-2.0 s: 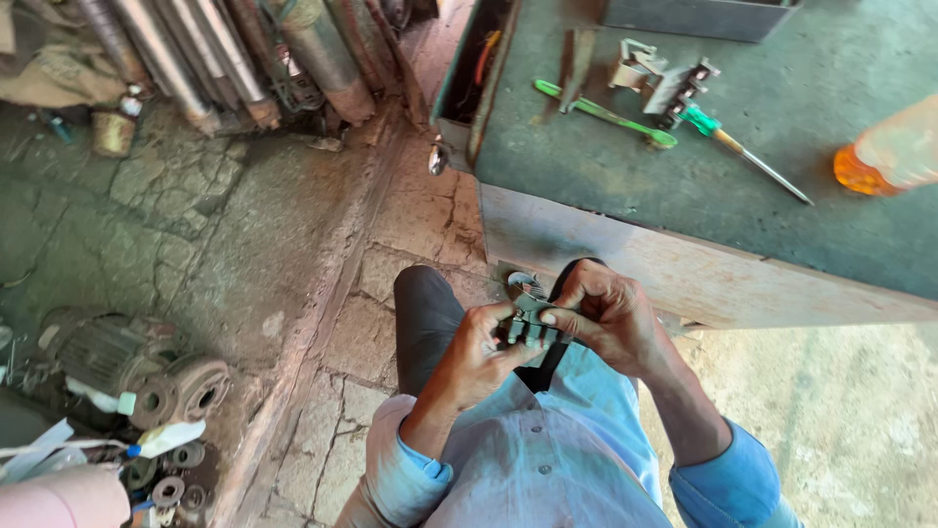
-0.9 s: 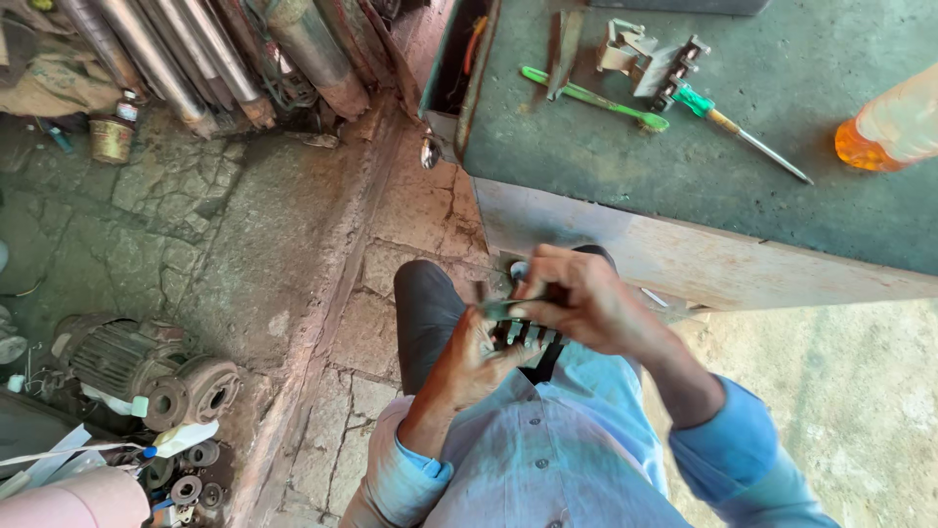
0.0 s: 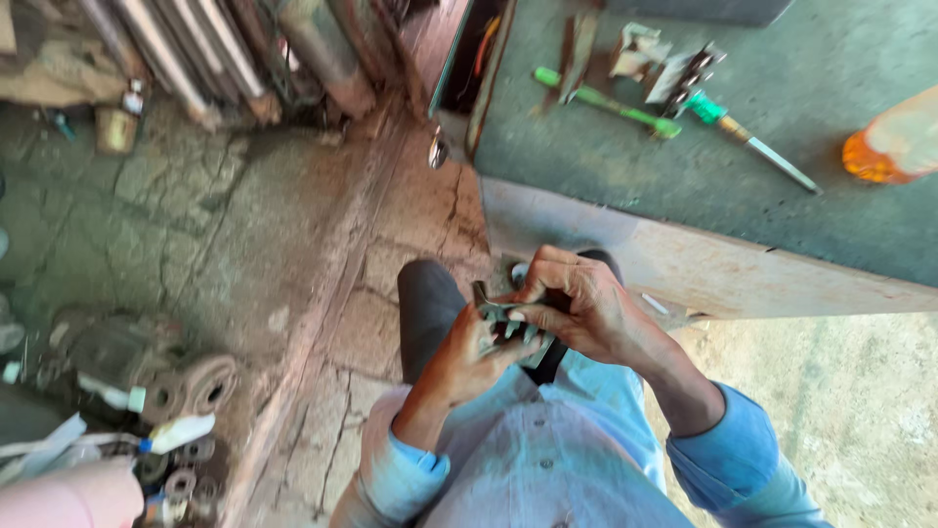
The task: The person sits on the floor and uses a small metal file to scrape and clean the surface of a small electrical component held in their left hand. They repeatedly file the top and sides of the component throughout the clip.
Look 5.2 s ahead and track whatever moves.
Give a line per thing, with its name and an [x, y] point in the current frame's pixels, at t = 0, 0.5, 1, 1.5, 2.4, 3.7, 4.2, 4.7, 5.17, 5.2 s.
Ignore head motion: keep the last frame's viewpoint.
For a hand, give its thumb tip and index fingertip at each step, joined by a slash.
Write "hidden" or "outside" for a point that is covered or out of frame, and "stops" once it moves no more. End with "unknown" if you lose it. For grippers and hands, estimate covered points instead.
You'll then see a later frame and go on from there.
small electrical contact block with metal prongs: [523, 330] [533, 329] [519, 335] [533, 331] [531, 332] [525, 339] [544, 367] [539, 363] [542, 350] [543, 346]
flat gray filing strip with curled end: [522, 309] [569, 275] [533, 312] [548, 303] [549, 299] [512, 315] [514, 337] [551, 321] [560, 307] [552, 306]
left hand: [539, 345]/[539, 324] [537, 350]/[549, 328] [546, 348]/[543, 334] [545, 347]/[548, 321] [540, 352]/[544, 333] [538, 344]/[528, 313] [546, 385]/[557, 360] [538, 386]/[559, 361] [547, 380]/[562, 356] [549, 379]/[562, 353]
right hand: [528, 317]/[545, 307] [559, 278]/[574, 275] [548, 341]/[542, 317] [547, 317]/[538, 302] [552, 305]/[555, 300] [530, 326]/[544, 319] [537, 345]/[554, 332] [541, 322]/[548, 315] stops

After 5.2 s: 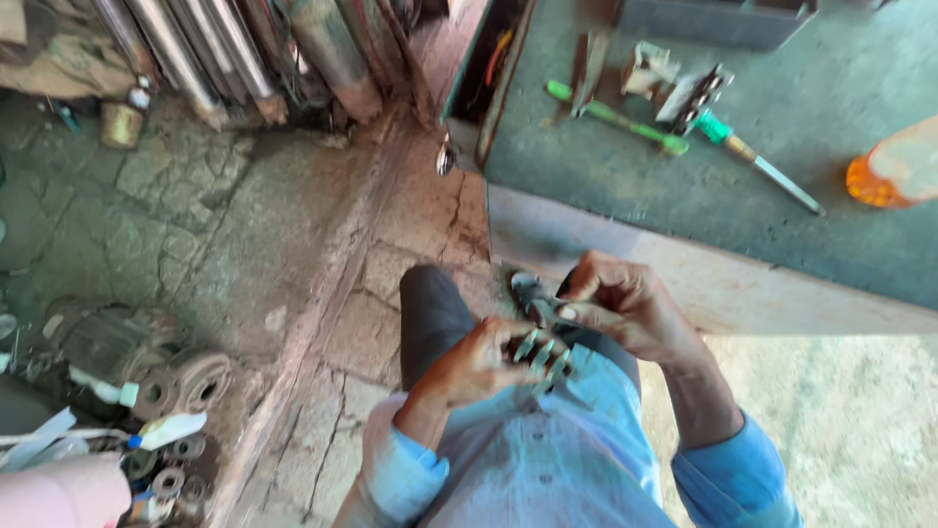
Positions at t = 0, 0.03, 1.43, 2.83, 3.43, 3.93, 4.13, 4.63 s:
small electrical contact block with metal prongs: [542, 353] [543, 349] [527, 343] [530, 322] [527, 308] [541, 308] [544, 309] [547, 316]
flat gray filing strip with curled end: [561, 311] [553, 310] [517, 318] [630, 304] [624, 302] [583, 269] [589, 271] [597, 268]
left hand: [547, 384]/[562, 360] [548, 382]/[561, 357] [542, 363]/[533, 348] [537, 337]/[547, 314] [530, 320]/[535, 297] [546, 320]/[548, 295] [546, 324]/[547, 294] [541, 338]/[542, 295]
right hand: [545, 316]/[553, 313] [543, 318]/[550, 314] [530, 332]/[540, 326] [624, 288]/[627, 292] [638, 313]/[624, 290] [579, 276]/[571, 277] [587, 275]/[577, 274] [593, 270]/[583, 271]

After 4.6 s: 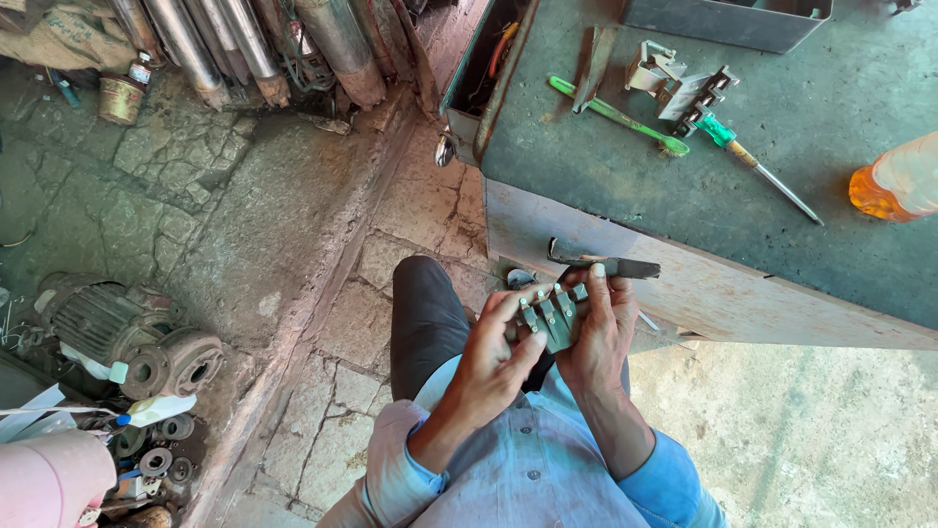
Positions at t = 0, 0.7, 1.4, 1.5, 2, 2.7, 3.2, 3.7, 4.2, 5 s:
small electrical contact block with metal prongs: [551, 311] [545, 316] [538, 302] [532, 308] [541, 310] [541, 305] [539, 316] [544, 329] [536, 326] [544, 291]
flat gray filing strip with curled end: [604, 265] [608, 270] [520, 364] [552, 336] [545, 347] [526, 365] [526, 371] [531, 379] [519, 377] [542, 334]
left hand: [544, 333]/[547, 289] [479, 289]/[541, 279] [481, 302]/[542, 280] [479, 305]/[536, 278] [490, 318]/[540, 283] [490, 325]/[535, 278] [485, 338]/[531, 293] [486, 343]/[532, 300] [484, 344]/[526, 300] [488, 310]/[534, 259]
right hand: [600, 268]/[590, 268] [600, 276]/[587, 270] [541, 361]/[529, 331] [552, 343]/[545, 315] [563, 340]/[555, 316] [548, 365]/[544, 336] [547, 368]/[539, 337] [548, 386]/[548, 350] [529, 362]/[525, 333] [548, 334]/[548, 312]

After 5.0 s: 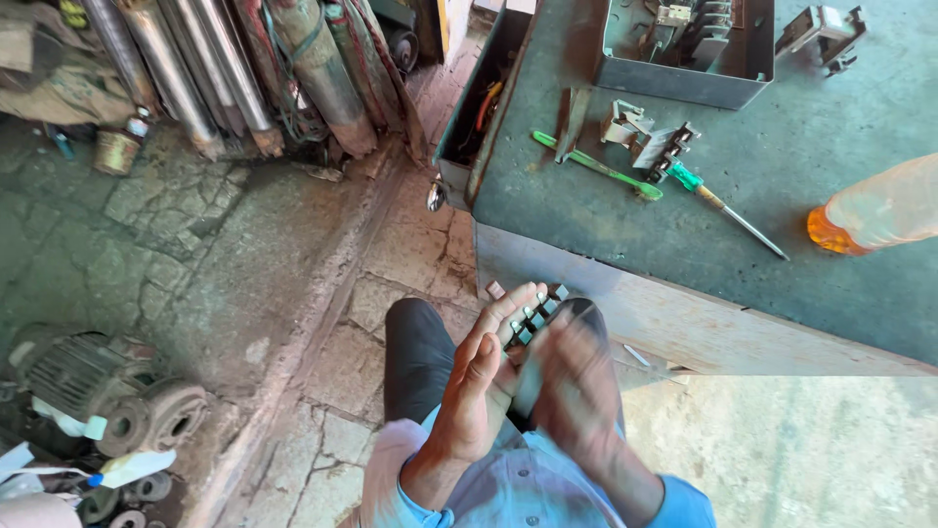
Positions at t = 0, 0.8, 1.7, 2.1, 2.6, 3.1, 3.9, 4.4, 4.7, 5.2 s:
flat gray filing strip with curled end: [536, 359] [592, 329] [521, 367] [527, 364] [520, 366] [538, 350] [559, 341] [525, 352] stops
right hand: [542, 360]/[542, 338] [601, 335]/[594, 313] [545, 363]/[536, 345] [540, 351]/[535, 327] [536, 367]/[537, 348] [547, 356]/[550, 328] [560, 349]/[555, 332] [535, 357]/[526, 339] [541, 365]/[533, 341] [546, 352]/[536, 329]

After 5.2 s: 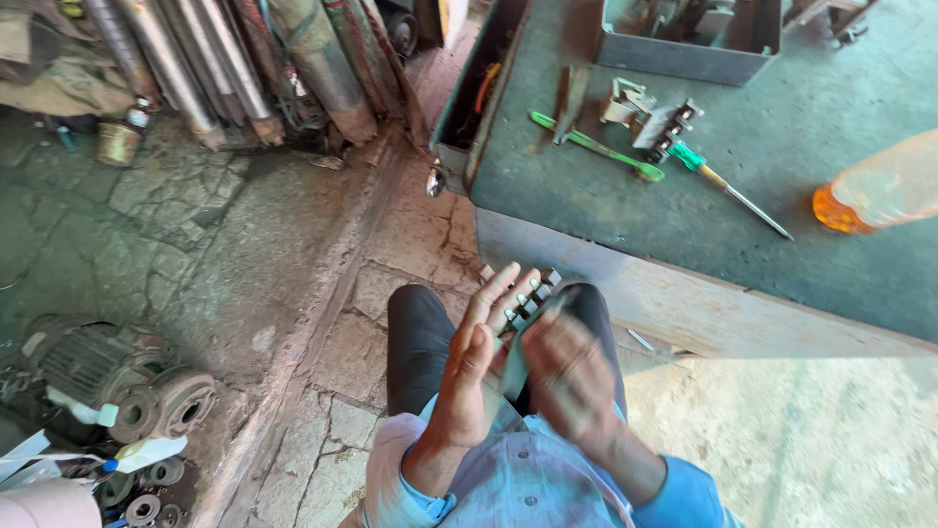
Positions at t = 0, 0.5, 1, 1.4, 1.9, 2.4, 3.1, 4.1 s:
flat gray filing strip with curled end: [526, 345] [531, 343] [534, 339] [565, 311] [559, 306] [555, 311] [527, 358] [534, 331]
left hand: [477, 330]/[514, 267] [457, 318]/[513, 267] [460, 318]/[514, 271] [447, 313]/[517, 269] stops
right hand: [546, 341]/[536, 318] [549, 339]/[540, 323] [548, 339]/[543, 321] [583, 324]/[577, 305] [561, 337]/[553, 320] [556, 337]/[551, 319] [542, 347]/[537, 331] [554, 342]/[545, 324]

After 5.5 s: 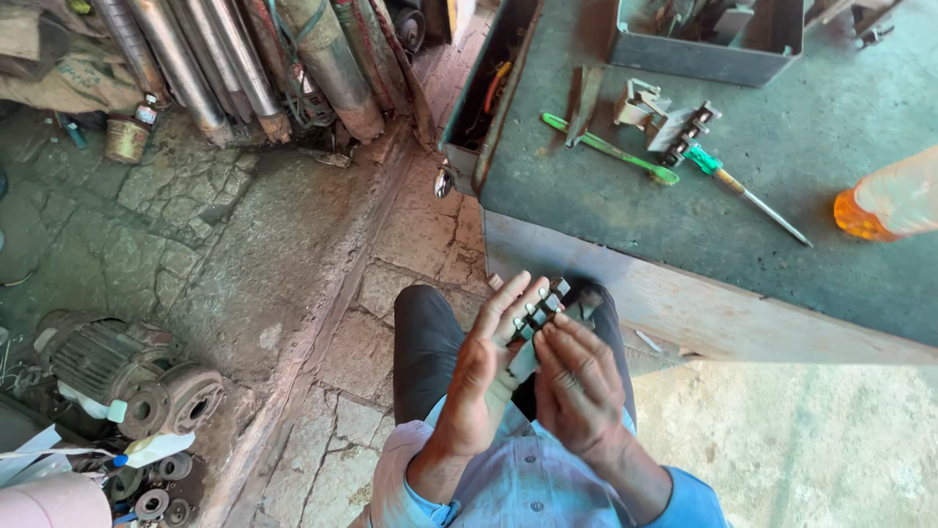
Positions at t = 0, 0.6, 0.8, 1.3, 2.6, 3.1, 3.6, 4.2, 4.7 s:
flat gray filing strip with curled end: [536, 342] [551, 327] [543, 345] [644, 299] [560, 333] [549, 339] [549, 331] [619, 302] [550, 329]
left hand: [476, 347]/[522, 274] [458, 333]/[518, 272] [453, 325]/[518, 271] [452, 322]/[519, 270] [468, 321]/[527, 270] [476, 327]/[532, 270] [474, 331]/[530, 272] [460, 319]/[518, 268] [470, 327]/[525, 273]
right hand: [556, 344]/[547, 325] [566, 342]/[557, 320] [564, 356]/[550, 337] [624, 314]/[624, 295] [567, 358]/[560, 337] [556, 360]/[555, 336] [562, 345]/[556, 326] [622, 322]/[630, 297] [550, 347]/[546, 332]

